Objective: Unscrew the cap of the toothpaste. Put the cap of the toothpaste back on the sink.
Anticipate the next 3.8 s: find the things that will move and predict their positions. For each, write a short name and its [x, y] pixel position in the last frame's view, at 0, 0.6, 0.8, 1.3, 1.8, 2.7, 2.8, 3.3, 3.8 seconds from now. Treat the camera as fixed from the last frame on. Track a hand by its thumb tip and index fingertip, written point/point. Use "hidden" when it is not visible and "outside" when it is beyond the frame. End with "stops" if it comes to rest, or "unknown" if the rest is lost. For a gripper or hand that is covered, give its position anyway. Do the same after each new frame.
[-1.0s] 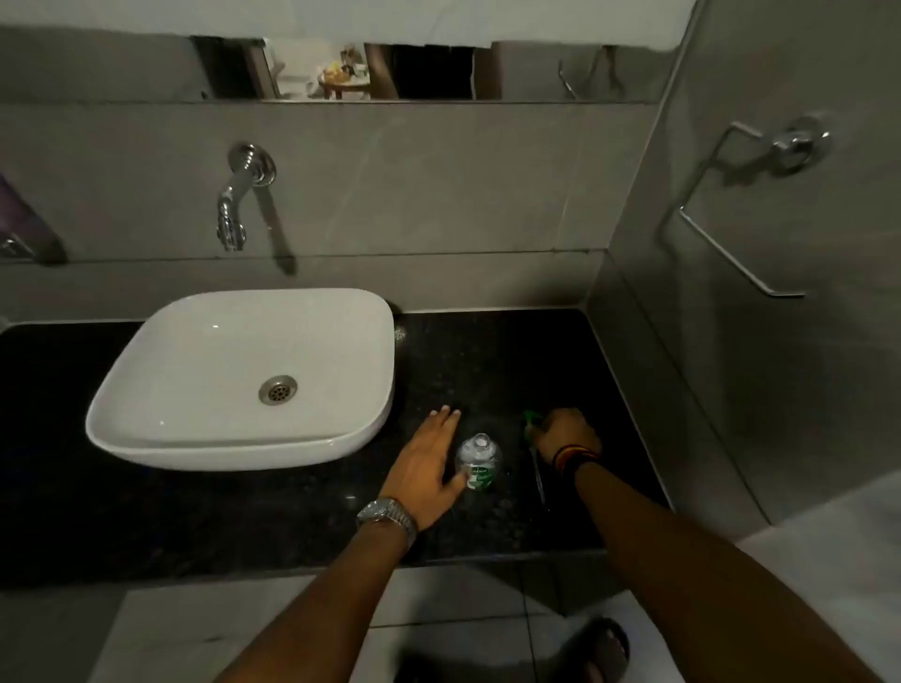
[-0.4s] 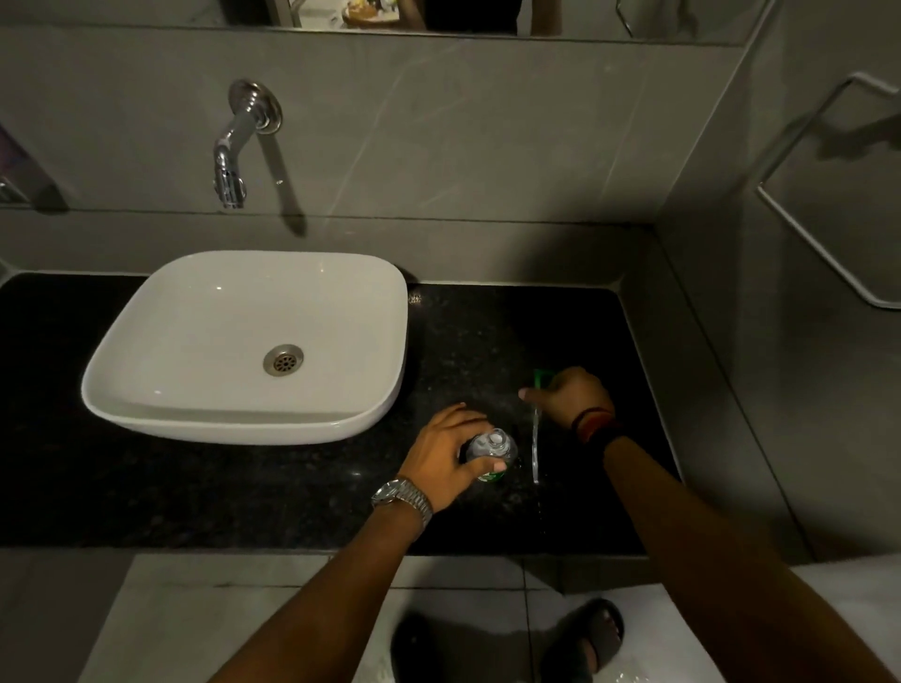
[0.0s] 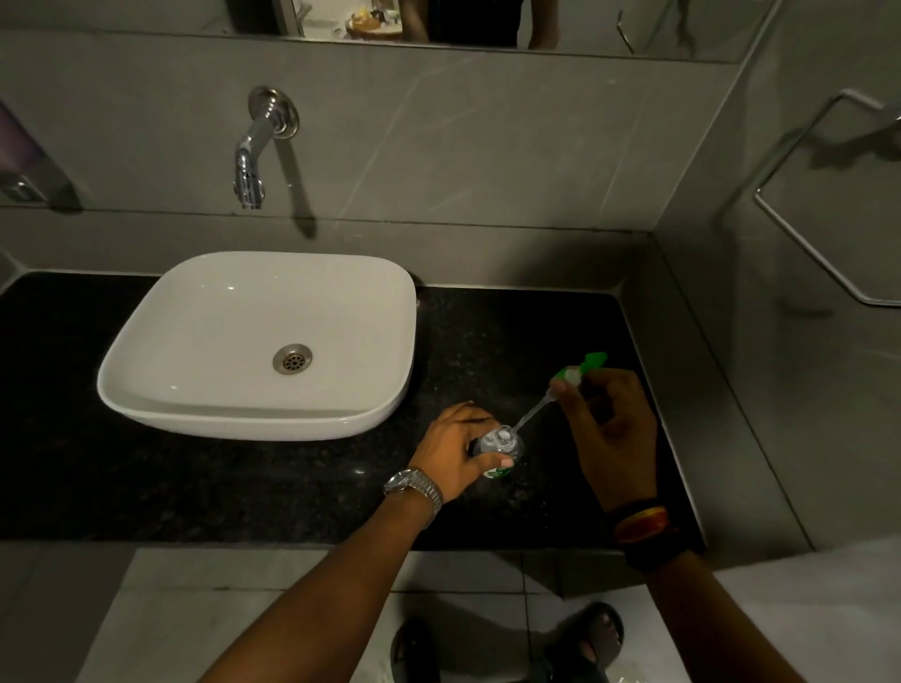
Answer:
green pump cap with clear tube: [566, 380] [508, 428] [510, 429] [502, 432] [507, 424] [508, 432] stops
right hand: [559, 387]/[573, 386] [486, 439]/[512, 430] [501, 447]/[515, 431] [485, 440]/[510, 421] [496, 441]/[511, 434] [496, 449]/[504, 421] [498, 445]/[511, 432] [499, 445]/[512, 438] [502, 466]/[520, 467]

